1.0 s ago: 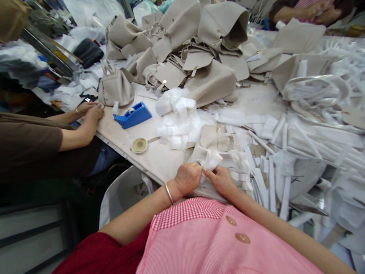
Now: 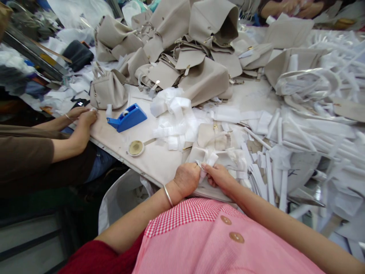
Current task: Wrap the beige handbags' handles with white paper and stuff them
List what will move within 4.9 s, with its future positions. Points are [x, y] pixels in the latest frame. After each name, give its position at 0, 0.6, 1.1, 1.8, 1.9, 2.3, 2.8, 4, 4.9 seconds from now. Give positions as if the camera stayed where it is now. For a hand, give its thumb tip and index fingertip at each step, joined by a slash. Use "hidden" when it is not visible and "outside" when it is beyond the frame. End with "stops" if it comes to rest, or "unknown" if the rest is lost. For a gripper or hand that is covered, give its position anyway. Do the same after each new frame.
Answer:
beige handbag with gold clasp: [214, 161] [213, 162] [214, 161] [214, 161] [213, 161] [215, 161] [212, 163] [213, 163] [218, 172]
left hand: [199, 173]/[198, 174] [197, 174]/[196, 177] [200, 178]/[200, 179] [201, 180]/[201, 179] [200, 179]/[201, 179] [193, 168]/[195, 172] [202, 171]/[198, 173] [205, 172]/[202, 167] [210, 172]/[203, 167]
right hand: [203, 166]/[205, 175] [202, 171]/[205, 176] [202, 171]/[203, 174] [200, 167]/[204, 173] [201, 168]/[205, 173] [202, 167]/[204, 174] [203, 166]/[204, 174] [202, 163]/[202, 168] unknown

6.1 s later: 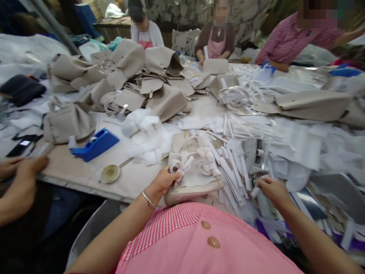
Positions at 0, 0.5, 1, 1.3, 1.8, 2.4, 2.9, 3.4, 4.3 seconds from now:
beige handbag with gold clasp: [193, 170] [184, 169] [183, 165] [183, 166] [183, 167] [182, 167] [182, 166] [183, 166] [186, 169]
white paper handle wrap: [184, 166] [180, 166] [180, 168] [180, 167] [178, 168] [178, 169] [176, 167] [177, 166] [178, 165]
strip of clear tape: [262, 177] [180, 173] hidden hidden hidden hidden hidden hidden hidden
left hand: [183, 175]/[179, 171] [181, 177]/[178, 172] [179, 179]/[178, 174] [180, 177]/[178, 173] [182, 177]/[178, 174] [178, 176]/[175, 172] [176, 173]/[174, 171] [174, 173]/[176, 172] [175, 169]/[169, 161]
right hand: [256, 180]/[255, 183] [180, 174]/[183, 179] [180, 172]/[185, 180] [179, 174]/[185, 179] [180, 178]/[183, 178] [181, 177]/[178, 179] [177, 174]/[177, 176] [175, 173]/[178, 176] [183, 173]/[176, 170]

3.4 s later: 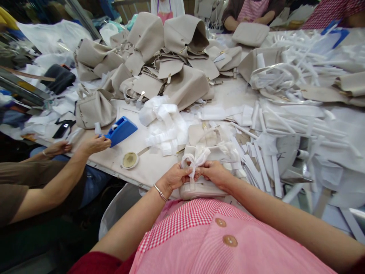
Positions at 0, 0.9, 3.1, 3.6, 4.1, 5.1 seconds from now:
beige handbag with gold clasp: [203, 163] [207, 166] [207, 163] [187, 154] [218, 168] [216, 167]
left hand: [194, 170]/[195, 167] [195, 165]/[188, 155] [184, 165]/[181, 170] [183, 146]/[183, 144] [229, 169]/[226, 165] [224, 140]/[220, 136]
right hand: [195, 170]/[197, 172] [203, 171]/[195, 166] [235, 156]/[231, 154] [247, 165]/[237, 162] [246, 175]/[237, 174] [245, 170]/[254, 163]

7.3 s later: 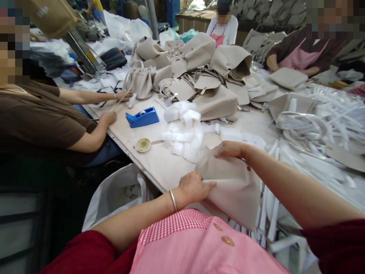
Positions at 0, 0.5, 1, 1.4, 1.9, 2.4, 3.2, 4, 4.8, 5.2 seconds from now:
beige handbag with gold clasp: [229, 185] [223, 191] [223, 186] [220, 186] [206, 173] [219, 182] [219, 177] [215, 173] stops
left hand: [214, 184]/[202, 183] [200, 194]/[193, 184] [200, 184]/[197, 187] [192, 180]/[189, 186] [206, 167]/[200, 159] [212, 166]/[217, 166] [250, 168]/[246, 165] [212, 166]/[210, 151] [217, 173]/[224, 161] [217, 173]/[225, 161]
right hand: [216, 157]/[217, 156] [215, 150]/[215, 151] [215, 155]/[209, 145] [209, 152]/[215, 155] [207, 153]/[209, 156] [239, 188]/[238, 186] [237, 203]/[234, 210] [223, 177]/[228, 167] [222, 168]/[220, 161] [233, 135]/[235, 140]

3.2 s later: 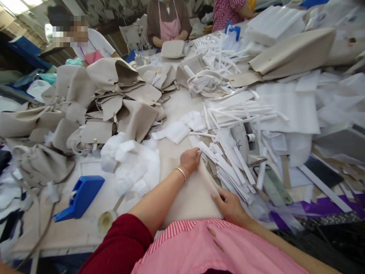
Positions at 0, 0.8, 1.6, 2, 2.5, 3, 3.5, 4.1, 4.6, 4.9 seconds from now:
beige handbag with gold clasp: [187, 186] [183, 184] [182, 189] [184, 185] [181, 176] [186, 180] [183, 182] [186, 184] [184, 186] [183, 185]
small white foam sheet: [177, 132] [177, 132] [177, 132] [169, 133] [184, 129] [201, 125] stops
left hand: [200, 153]/[198, 151] [176, 181]/[165, 168] [182, 186]/[179, 168] [183, 184]/[181, 166] [183, 184]/[180, 165] [186, 184]/[182, 166] [178, 185]/[170, 170] [190, 183]/[179, 169] [166, 178]/[156, 173] [157, 179]/[157, 179]
right hand: [213, 195]/[216, 202] [191, 181]/[188, 167] [182, 177]/[177, 171] [170, 135]/[177, 136] unknown

